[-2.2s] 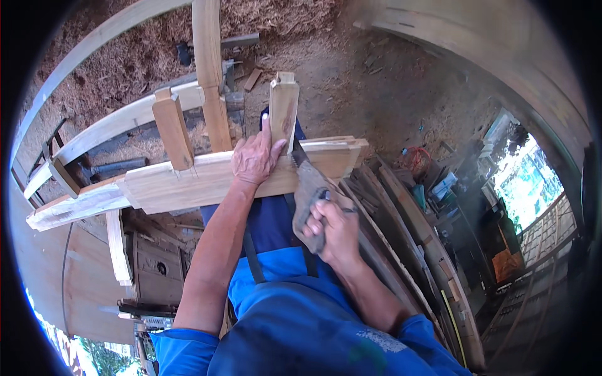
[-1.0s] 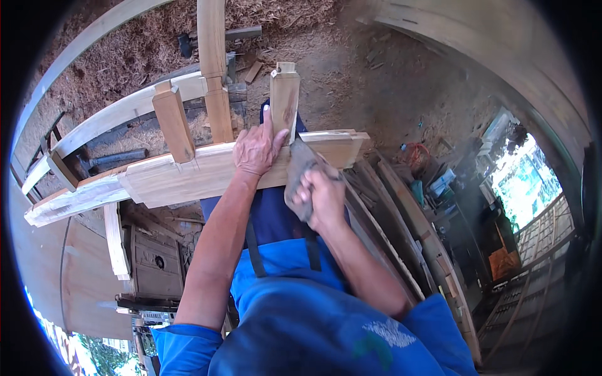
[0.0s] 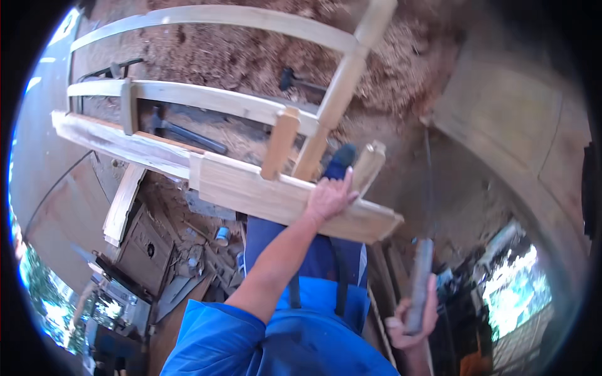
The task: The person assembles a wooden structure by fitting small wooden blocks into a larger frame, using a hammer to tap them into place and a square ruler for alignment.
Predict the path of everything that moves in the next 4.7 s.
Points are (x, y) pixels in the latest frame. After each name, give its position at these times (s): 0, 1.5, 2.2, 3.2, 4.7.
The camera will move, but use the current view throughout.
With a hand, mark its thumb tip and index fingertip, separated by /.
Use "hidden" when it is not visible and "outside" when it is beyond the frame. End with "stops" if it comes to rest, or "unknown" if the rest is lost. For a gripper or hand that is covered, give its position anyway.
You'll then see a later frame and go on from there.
hand saw with wooden handle: (425, 254) (200, 117) stops
claw hammer: (181, 133) (159, 115) (139, 118) (409, 164) (237, 95)
short tenoned wooden block: (368, 169) hidden (373, 173) (375, 173) (368, 185)
left hand: (357, 190)/(350, 166) (378, 194)/(379, 189) (367, 197)/(368, 186) (383, 190)/(373, 175) (360, 201)/(359, 188)
right hand: (380, 318)/(418, 278) (170, 116)/(172, 111) (154, 114)/(152, 107) (421, 170)/(426, 164) (247, 102)/(248, 89)

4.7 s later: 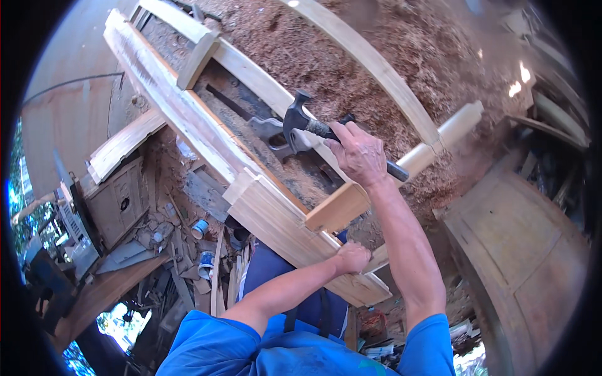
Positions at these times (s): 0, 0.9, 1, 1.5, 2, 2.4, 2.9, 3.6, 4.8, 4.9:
claw hammer: (325, 131) (216, 123) stops
metal try square: hidden hidden hidden (177, 126) (177, 126) (183, 122) (153, 136) (427, 262) stops
wide wooden plank: (296, 237) (296, 237) (296, 237) (296, 237) (296, 237) (296, 237) (296, 237) (323, 256) stops
short tenoned wooden block: (378, 258) (392, 254) (392, 254) (385, 255) (387, 256) (389, 257) (391, 258) (391, 258) (385, 258) (386, 258)
left hand: (361, 266)/(365, 255) (362, 273)/(363, 268) (363, 275)/(365, 270) (233, 219)/(234, 218) (201, 152)/(201, 149) (205, 141)/(204, 136) (188, 155)/(182, 157) (354, 254)/(359, 235) (347, 266)/(354, 244) (348, 266)/(355, 244)
right hand: (329, 143)/(336, 131) (385, 122)/(387, 107) (444, 158)/(447, 147) (337, 247)/(339, 228) (368, 271)/(381, 272) (369, 267)/(378, 273) (361, 334)/(360, 339) (372, 278)/(386, 272) (404, 236)/(398, 231) (404, 235)/(400, 231)

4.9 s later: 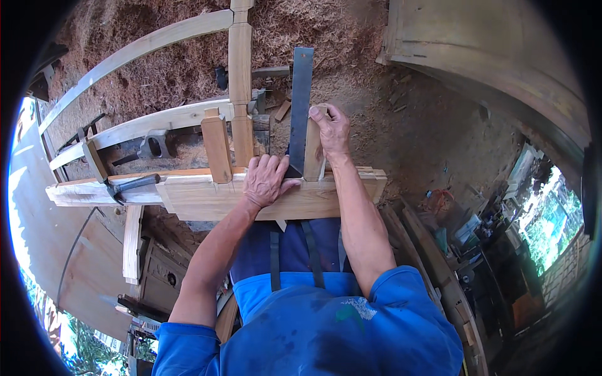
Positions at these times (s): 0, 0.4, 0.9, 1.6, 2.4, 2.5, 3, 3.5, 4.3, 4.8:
metal try square: (299, 118) (297, 119) (296, 118) (297, 118) (141, 199) (146, 198) (164, 194) (158, 194) (159, 184) (159, 184)
wide wooden plank: (277, 197) (277, 198) (285, 199) (281, 199) (266, 199) (266, 199) (275, 198) (283, 195) (236, 197) (248, 193)
short tenoned wooden block: (315, 146) (314, 146) (314, 146) (312, 148) (322, 144) (322, 144) (321, 145) (286, 135) (301, 139) (301, 139)
left hand: (298, 184)/(285, 160) (298, 183)/(286, 156) (296, 181)/(286, 156) (297, 181)/(286, 156) (184, 203)/(164, 202) (186, 204)/(168, 203) (199, 205)/(181, 203) (232, 198)/(222, 181) (295, 184)/(276, 170) (306, 182)/(290, 170)
right hand: (311, 109)/(311, 109) (310, 110)/(312, 110) (313, 111)/(316, 107) (320, 101)/(313, 107) (315, 198)/(309, 180) (312, 204)/(307, 184) (332, 194)/(342, 171) (316, 189)/(326, 166) (240, 160)/(232, 138) (173, 149)/(171, 144)

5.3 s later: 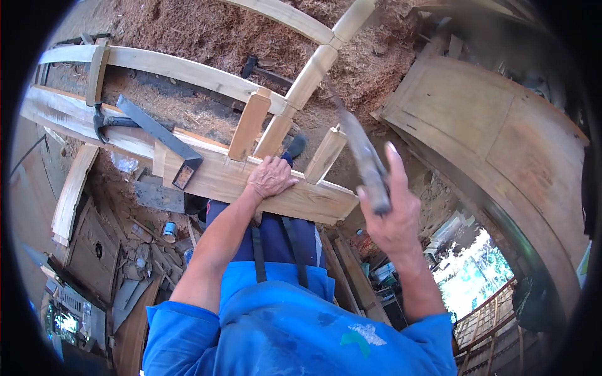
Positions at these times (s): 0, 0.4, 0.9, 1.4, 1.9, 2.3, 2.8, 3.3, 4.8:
hand saw with wooden handle: (356, 136) (340, 218) (326, 214) (319, 198) (310, 181) (310, 181) (317, 199) (306, 178) (349, 197)
wide wooden plank: (254, 186) (261, 185) (253, 185) (249, 183) (247, 182) (247, 183) (244, 182) (245, 180) (284, 190)
left hand: (298, 182)/(283, 172) (295, 174)/(286, 172) (296, 173)/(287, 174) (297, 174)/(288, 175) (297, 173)/(288, 174) (297, 175)/(288, 176) (298, 176)/(288, 176) (298, 177)/(289, 177) (286, 174)/(279, 170)
right hand: (360, 196)/(375, 155) (339, 263)/(353, 234) (335, 259)/(344, 232) (328, 234)/(336, 210) (321, 217)/(328, 196) (322, 217)/(330, 198) (329, 235)/(335, 213) (323, 215)/(325, 195) (342, 222)/(340, 227)

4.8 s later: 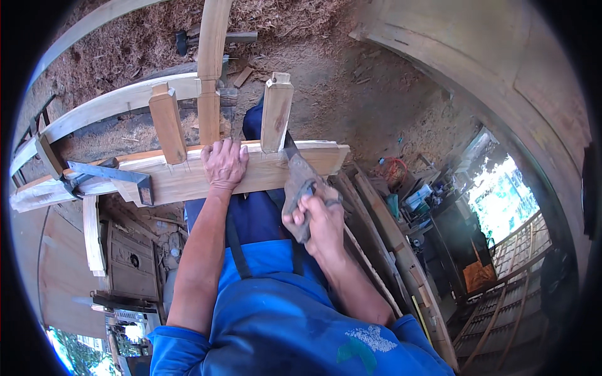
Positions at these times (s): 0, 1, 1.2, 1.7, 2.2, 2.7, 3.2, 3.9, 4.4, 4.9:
hand saw with wooden handle: (300, 174) (302, 166) (313, 185) (296, 165) (310, 181) (304, 175) (297, 182) (290, 185) (289, 190) (281, 170)
left hand: (244, 147)/(237, 145) (247, 150)/(239, 148) (246, 149)/(240, 145) (246, 149)/(239, 147) (246, 146)/(240, 142) (265, 143)/(260, 118) (272, 142)/(261, 116) (288, 119)/(257, 85) stops
right hand: (305, 201)/(303, 209) (301, 183)/(303, 180) (308, 207)/(311, 198) (297, 180)/(301, 176) (309, 198)/(313, 191) (307, 196)/(308, 197) (308, 206)/(309, 212) (304, 211)/(306, 213) (304, 218)/(303, 225) (290, 186)/(292, 194)

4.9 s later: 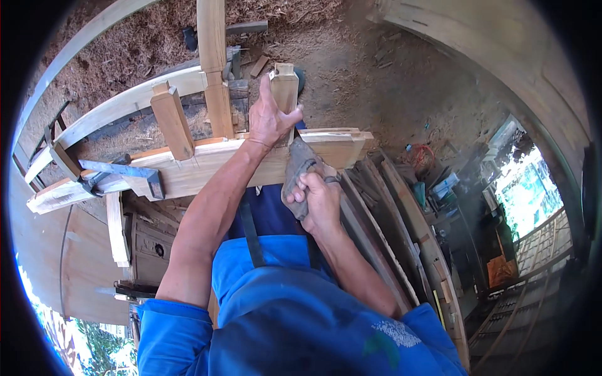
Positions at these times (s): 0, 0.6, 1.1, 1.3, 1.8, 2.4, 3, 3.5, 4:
hand saw with wooden handle: (300, 160) (308, 185) (389, 224) (330, 104) (164, 90) (149, 117) stops
claw hammer: (102, 175) (102, 175) (102, 175) (102, 175) (102, 175) (92, 177) (26, 171) (334, 26) (344, 36)
short tenoned wooden block: (284, 99) (286, 99) (288, 95) (295, 93) (302, 79) (317, 89) (312, 96) (309, 101) (299, 102)
left hand: (301, 108)/(264, 73) (299, 110)/(263, 76) (303, 109)/(267, 76) (296, 105)/(269, 75) (295, 108)/(291, 79) (301, 108)/(305, 83) (315, 106)/(307, 91) (317, 109)/(303, 94) (310, 111)/(297, 90)
right hand: (303, 180)/(306, 188) (314, 217)/(315, 223) (382, 285)/(374, 276) (265, 243)/(280, 167) (151, 146)/(131, 140) (97, 178)/(95, 174) (35, 188)/(27, 174) (338, 37)/(349, 30) (347, 55)/(352, 53)

